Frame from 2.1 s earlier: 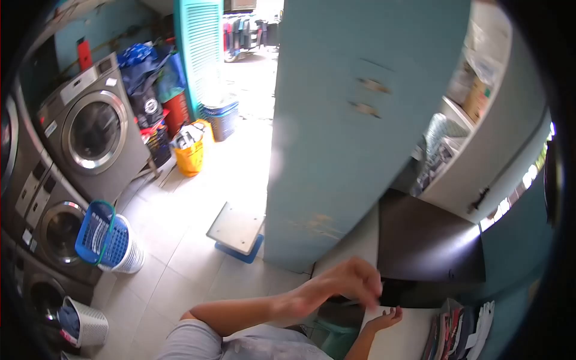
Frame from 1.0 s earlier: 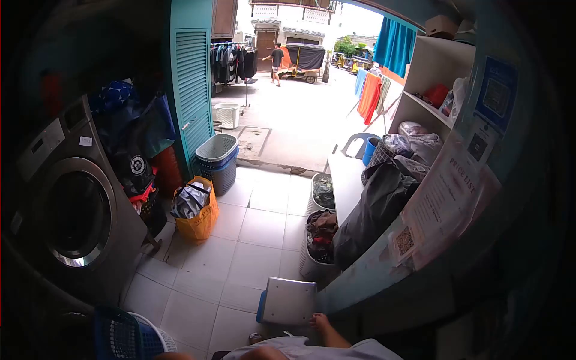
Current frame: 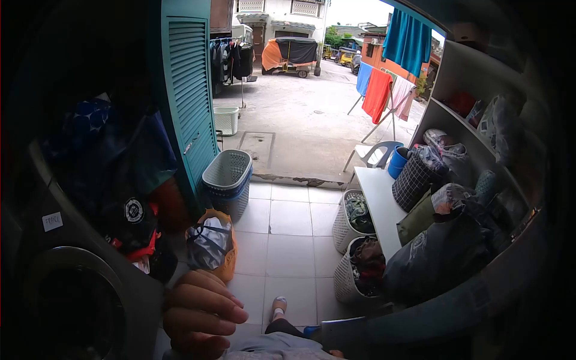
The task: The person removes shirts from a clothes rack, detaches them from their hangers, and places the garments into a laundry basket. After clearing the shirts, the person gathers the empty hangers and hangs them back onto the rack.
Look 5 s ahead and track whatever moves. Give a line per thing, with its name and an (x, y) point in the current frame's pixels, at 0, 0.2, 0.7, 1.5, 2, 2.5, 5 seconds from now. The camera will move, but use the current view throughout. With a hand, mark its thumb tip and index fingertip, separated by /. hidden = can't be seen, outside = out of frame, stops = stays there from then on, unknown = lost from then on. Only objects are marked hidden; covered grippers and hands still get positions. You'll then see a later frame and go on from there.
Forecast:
left hand: (233, 351)/(221, 325) (246, 217)/(238, 209) (248, 88)/(255, 61) (276, 64)/(278, 54) (264, 65)/(264, 57) (265, 59)/(263, 57) unknown
right hand: (328, 349)/(328, 347) (332, 321)/(331, 321) (331, 230)/(330, 230) (333, 204)/(332, 207) (307, 141)/(307, 142) (299, 142)/(299, 145) unknown

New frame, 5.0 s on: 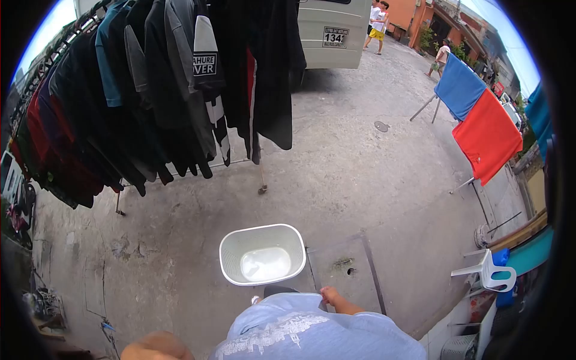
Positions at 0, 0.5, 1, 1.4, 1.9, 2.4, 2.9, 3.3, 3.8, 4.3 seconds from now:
black graphic T-shirt: (273, 76) (273, 76) (273, 76) (273, 76) (276, 35) (302, 59) (307, 141) (301, 160) (229, 189) (212, 198)
yellow plastic hanger: hidden hidden outside outside outside outside (303, 76) (279, 89) (200, 129) (193, 148)
white paper note: hidden hidden outside outside outside (306, 4) (324, 102) (306, 112) (229, 143) (211, 139)

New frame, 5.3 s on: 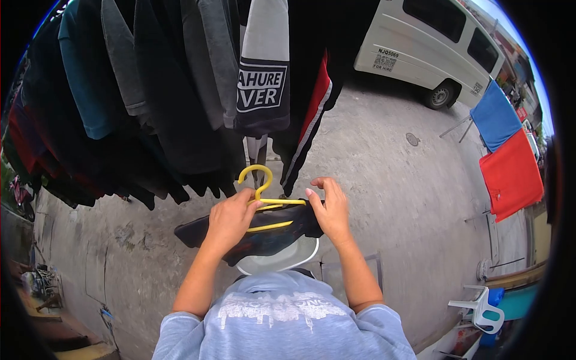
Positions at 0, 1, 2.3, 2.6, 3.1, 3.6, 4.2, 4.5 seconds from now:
black graphic T-shirt: (256, 236) (280, 242) (273, 229) (273, 227) (269, 222) (280, 239) stops
yellow plastic hanger: (261, 203) (280, 223) (280, 206) (267, 204) (251, 220) (250, 244) (253, 246) (254, 247)
white paper note: hidden (310, 212) (298, 221) (326, 223) (326, 247) (320, 258) (313, 255) (315, 254)
left hand: (260, 204)/(252, 198) (270, 228)/(267, 219) (275, 205)/(270, 203) (263, 203)/(258, 201) (247, 218)/(244, 217) (249, 237)/(247, 236) (253, 240)/(251, 239) (254, 240)/(252, 239)
right hand: (308, 191)/(315, 183) (312, 210)/(309, 201) (305, 232)/(308, 234) (331, 228)/(334, 229) (328, 245)/(331, 245) (322, 255)/(325, 256) (316, 251)/(322, 257) (312, 249)/(317, 254)

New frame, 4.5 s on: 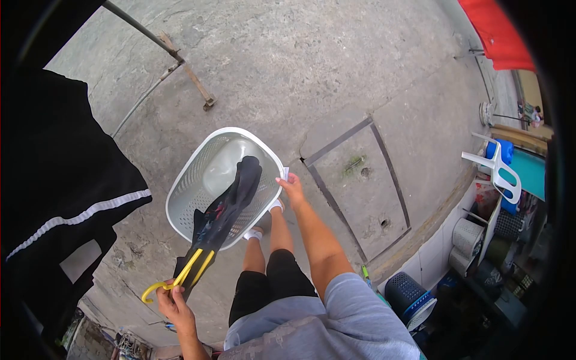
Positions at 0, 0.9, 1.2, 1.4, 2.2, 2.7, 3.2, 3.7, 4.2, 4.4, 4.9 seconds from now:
black graphic T-shirt: (225, 212) (223, 207) (227, 208) (225, 208) (233, 198) (211, 203) (223, 214) stops
yellow plastic hanger: (186, 274) (187, 271) (188, 271) (190, 273) (145, 315) outside outside hidden hidden hidden hidden
white paper note: (285, 174) (284, 171) (286, 171) hidden hidden hidden (288, 235) stops
left hand: (173, 286)/(171, 282) (175, 284)/(173, 279) (178, 284)/(176, 280) (181, 285)/(178, 282) (124, 347)/(127, 339) unknown
right hand: (277, 178)/(289, 173) (284, 172)/(285, 170) (279, 174)/(286, 167) (276, 172)/(287, 157) (271, 328)/(261, 322) (188, 317)/(182, 301) unknown

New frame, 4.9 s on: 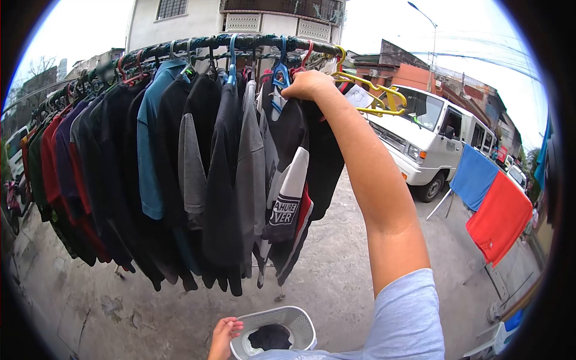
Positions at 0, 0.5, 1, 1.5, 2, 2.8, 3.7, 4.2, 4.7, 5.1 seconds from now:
black and white striped jersey: (286, 189) (300, 179) (329, 230) (331, 302) (309, 309) (268, 318) (272, 321) (275, 328) (270, 330) (275, 331)
black garment with red and gray trim: (304, 202) (318, 221) (331, 239) (344, 257) (337, 279) (247, 298) (251, 295) (270, 305) (272, 308) (277, 311)
pair of blue and pink hangers: (286, 76) (288, 65) (330, 116) (322, 237) (298, 260) (223, 295) (244, 298) (257, 309) (259, 315) (226, 292)
left hand: (232, 321)/(235, 318) (217, 327)/(220, 323) (243, 291)/(242, 270) (326, 234)/(311, 212) (300, 231)/(296, 236) (207, 273)/(208, 275) (213, 285)/(216, 287) (226, 290)/(228, 292) (233, 291)/(234, 294) (196, 288)/(201, 291)
right hand: (283, 93)/(299, 84) (308, 68)/(312, 67) (369, 135)/(371, 137) (361, 268)/(366, 262) (361, 302)/(364, 279) (316, 301)/(312, 295) (307, 300)/(309, 300) (298, 304)/(296, 297) (293, 302)/(297, 301) (304, 298)/(304, 299)

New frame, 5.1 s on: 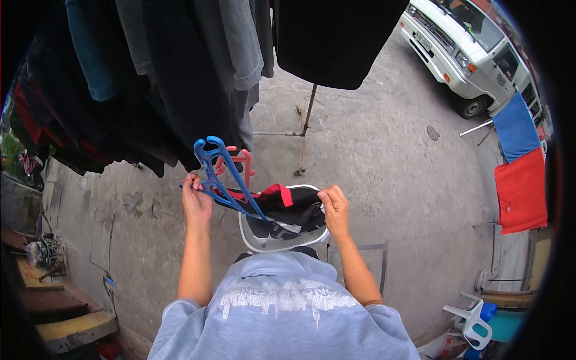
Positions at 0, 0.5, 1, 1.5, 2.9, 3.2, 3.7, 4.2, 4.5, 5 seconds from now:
black and white striped jersey: (281, 229) (279, 224) (269, 230) (279, 230) (266, 250) (266, 250) (266, 250) (266, 250) (266, 250) hidden
black garment with red and gray trim: (286, 203) (292, 196) (277, 199) (281, 198) (260, 241) (260, 241) (260, 241) (260, 241) (260, 241) hidden
pair of blue and pink hangers: (225, 175) (189, 196) (232, 220) (178, 216) hidden hidden hidden hidden hidden hidden
dark and gray shirts on hangers: (212, 76) (212, 76) (212, 76) (212, 76) (212, 76) (212, 76) (212, 76) (213, 2) outside (320, 190)
left hand: (186, 175)/(192, 178) (170, 183)/(172, 185) (217, 186)/(216, 194) (138, 187)/(145, 190) (273, 231)/(277, 207) (247, 230)/(249, 209) (225, 238)/(227, 222) (214, 240)/(217, 225) (206, 228)/(206, 209) (174, 119)/(161, 50)
right hand: (320, 193)/(321, 194) (304, 192)/(303, 197) (289, 187)/(281, 195) (294, 180)/(287, 186) unknown

